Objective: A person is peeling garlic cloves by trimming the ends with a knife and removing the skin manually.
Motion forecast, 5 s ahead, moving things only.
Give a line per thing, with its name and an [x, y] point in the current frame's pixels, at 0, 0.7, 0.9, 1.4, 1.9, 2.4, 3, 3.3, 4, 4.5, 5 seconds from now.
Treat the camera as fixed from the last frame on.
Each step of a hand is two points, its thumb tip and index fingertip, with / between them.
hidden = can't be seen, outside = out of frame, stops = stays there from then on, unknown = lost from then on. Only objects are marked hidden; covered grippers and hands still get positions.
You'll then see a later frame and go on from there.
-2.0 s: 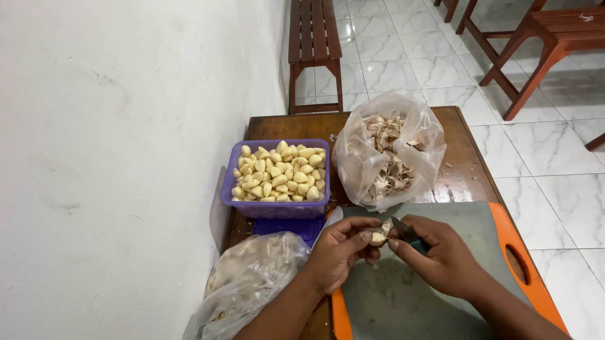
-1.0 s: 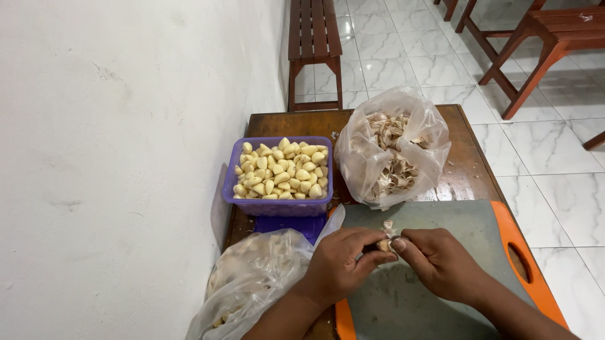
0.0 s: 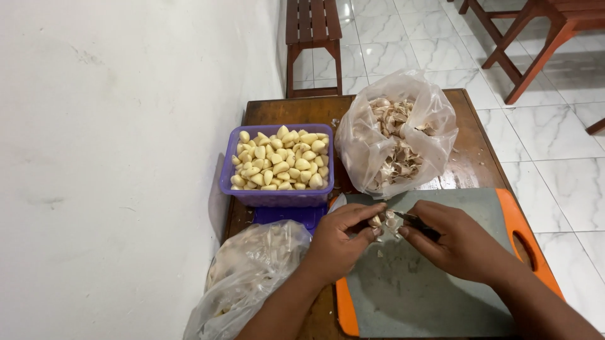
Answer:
small knife with teal handle: [416, 224] [398, 226] [396, 229] [399, 233] [418, 227] [408, 225] [400, 235] [403, 236] [397, 247] [396, 229] [401, 236]
garlic clove: [375, 223] [389, 237] [388, 239] [393, 241] [371, 220] [373, 214] [384, 238] [389, 237] [368, 218] [384, 236] [387, 245]
left hand: [379, 229]/[385, 205] [393, 249]/[395, 226] [393, 251]/[394, 234] [402, 256]/[400, 234] [379, 234]/[375, 209] [369, 221]/[375, 204] [378, 228]/[389, 228] [383, 238]/[399, 230] [368, 225]/[370, 210] [388, 244]/[392, 225] [387, 250]/[390, 238]
right hand: [403, 232]/[427, 237] [395, 236]/[402, 243] [395, 238]/[409, 246] [400, 238]/[412, 256] [412, 229]/[431, 241] [405, 232]/[388, 223] [394, 242]/[404, 247] [400, 243]/[406, 253] [389, 253]/[399, 252] [395, 236]/[407, 246] [400, 245]/[419, 256]

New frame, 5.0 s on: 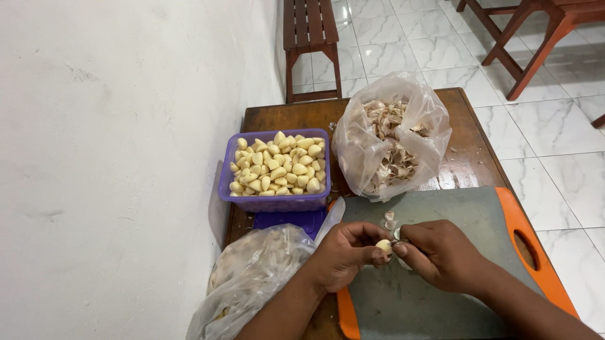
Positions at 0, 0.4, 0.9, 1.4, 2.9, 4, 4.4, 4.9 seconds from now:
small knife with teal handle: [398, 237] [398, 240] [398, 226] [399, 232] [400, 227] [399, 234] [417, 222] [404, 221]
garlic clove: [384, 246] [370, 233] [382, 231] [381, 233] [379, 235] [384, 238] [375, 229] hidden
left hand: [384, 252]/[387, 240] [371, 243]/[369, 226] [378, 238]/[386, 218] [382, 240]/[389, 217] [378, 241]/[384, 225] [389, 246]/[388, 229] [377, 236]/[376, 221] [280, 171]/[287, 149]
right hand: [397, 247]/[417, 257] [396, 247]/[417, 255] [400, 232]/[412, 245] [393, 238]/[402, 249] [404, 230]/[418, 247] [393, 239]/[413, 255] [406, 226]/[430, 238] [414, 230]/[401, 225]

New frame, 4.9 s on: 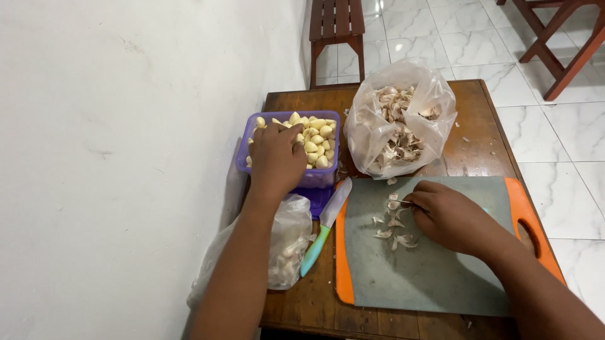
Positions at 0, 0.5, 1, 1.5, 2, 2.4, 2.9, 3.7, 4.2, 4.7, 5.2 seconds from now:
small knife with teal handle: [406, 202] [413, 197] [417, 192] [406, 209] [397, 218] [412, 205] [407, 204] [405, 208] [419, 203] [409, 209] [392, 222]
peeled garlic clove: hidden hidden [353, 155] [387, 218] [386, 225] [343, 182] hidden hidden hidden hidden hidden
plastic bag of unpeeled garlic: [282, 243] [282, 243] [282, 243] [282, 243] [282, 243] [282, 243] [282, 243] [282, 243] [282, 243] [263, 248] [267, 260]
left hand: [293, 146]/[301, 128] [316, 137]/[312, 131] [352, 159]/[359, 140] [388, 226]/[389, 205] [388, 232]/[387, 216] [343, 188]/[344, 171] [280, 127]/[280, 103] [310, 140]/[306, 111] [320, 164]/[318, 128] [267, 297]/[248, 273] [279, 290]/[277, 287]
right hand: [415, 210]/[404, 206] [415, 207]/[411, 198] [417, 195]/[410, 199] [400, 210]/[406, 221] [396, 215]/[401, 231] [406, 209]/[413, 213] [411, 216]/[419, 216] [408, 218]/[411, 218] [417, 215]/[415, 204] [406, 222]/[401, 204] [390, 229]/[386, 221]

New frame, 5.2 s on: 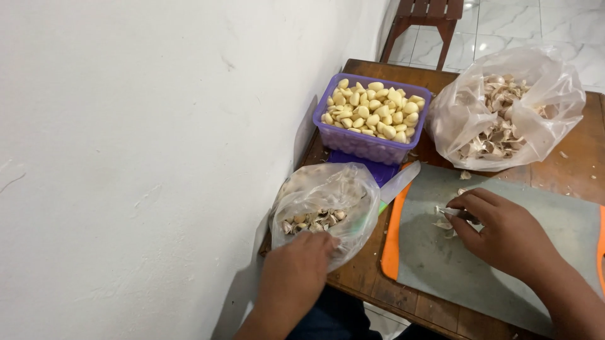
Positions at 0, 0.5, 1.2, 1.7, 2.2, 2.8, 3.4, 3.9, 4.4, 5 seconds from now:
left hand: [333, 242]/[329, 241] [301, 214]/[319, 197] [305, 210]/[314, 192] [295, 231]/[306, 210] [298, 238]/[297, 225] [304, 204]/[306, 207] [343, 269]/[357, 253] [333, 239]/[339, 211] [335, 235]/[341, 216] [328, 210]/[327, 213]
right hand: [455, 220]/[452, 211] [448, 218]/[449, 214] [449, 217]/[451, 215] [445, 222]/[447, 215] [445, 221]/[448, 215] [446, 223]/[448, 219] [445, 224]/[446, 217] [443, 223]/[445, 216] [448, 221]/[452, 214] [454, 220]/[454, 216]

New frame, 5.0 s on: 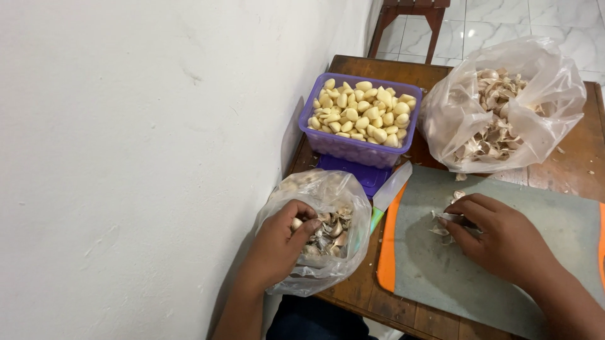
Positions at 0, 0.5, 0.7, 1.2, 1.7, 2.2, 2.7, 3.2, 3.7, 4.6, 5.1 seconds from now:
small knife with teal handle: [456, 219] [454, 218] [453, 217] [456, 215] [516, 206] [517, 206] [506, 203] [480, 208] [472, 212] [484, 219] [470, 220]
handful of unpeeled garlic cloves: [297, 225] [291, 224] [289, 223] [284, 223] [452, 237] [469, 238] stops
plump garlic clove: hidden hidden hidden hidden hidden [463, 237] [459, 215] [463, 205] [470, 212] [433, 184] [442, 194]
left hand: [317, 221]/[316, 224] [305, 252]/[310, 237] [302, 264]/[318, 240] [281, 235]/[286, 207] [423, 242]/[453, 217] [453, 240]/[493, 218] [460, 212]/[472, 195] [462, 212]/[465, 195] [465, 215]/[478, 200] [427, 187]/[434, 176] [439, 195]/[445, 181]
right hand: [449, 223]/[450, 219] [450, 223]/[452, 218] [450, 223]/[450, 218] [451, 221]/[454, 215] [498, 213]/[525, 227] [504, 219]/[523, 230] [491, 211]/[498, 217] [472, 213]/[482, 234] [479, 218]/[492, 241] [490, 224]/[510, 247] [469, 227]/[465, 225]

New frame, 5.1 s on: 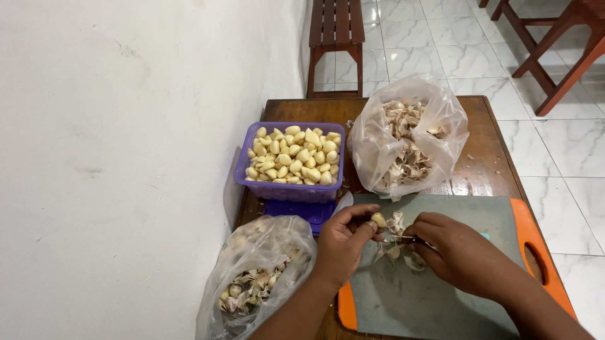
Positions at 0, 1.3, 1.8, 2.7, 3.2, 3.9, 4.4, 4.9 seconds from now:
small knife with teal handle: [408, 239] [430, 234] [422, 239] [443, 228] [423, 167] [408, 218] [408, 231] [408, 235]
plump garlic clove: [378, 220] [393, 231] [391, 232] [379, 219] [381, 223] [384, 228] [393, 232] [389, 225]
left hand: [375, 222]/[378, 208] [392, 237]/[397, 218] [394, 241]/[383, 197] [367, 214]/[379, 202] [372, 220]/[381, 224] [380, 228]/[395, 218] [387, 235]/[390, 223] [385, 229]/[387, 217]
right hand: [408, 246]/[406, 244] [411, 234]/[408, 236] [409, 243]/[404, 239] [424, 230]/[421, 227] [418, 169]/[424, 167] [396, 235]/[412, 228] [400, 241]/[414, 236] [405, 240]/[424, 244]

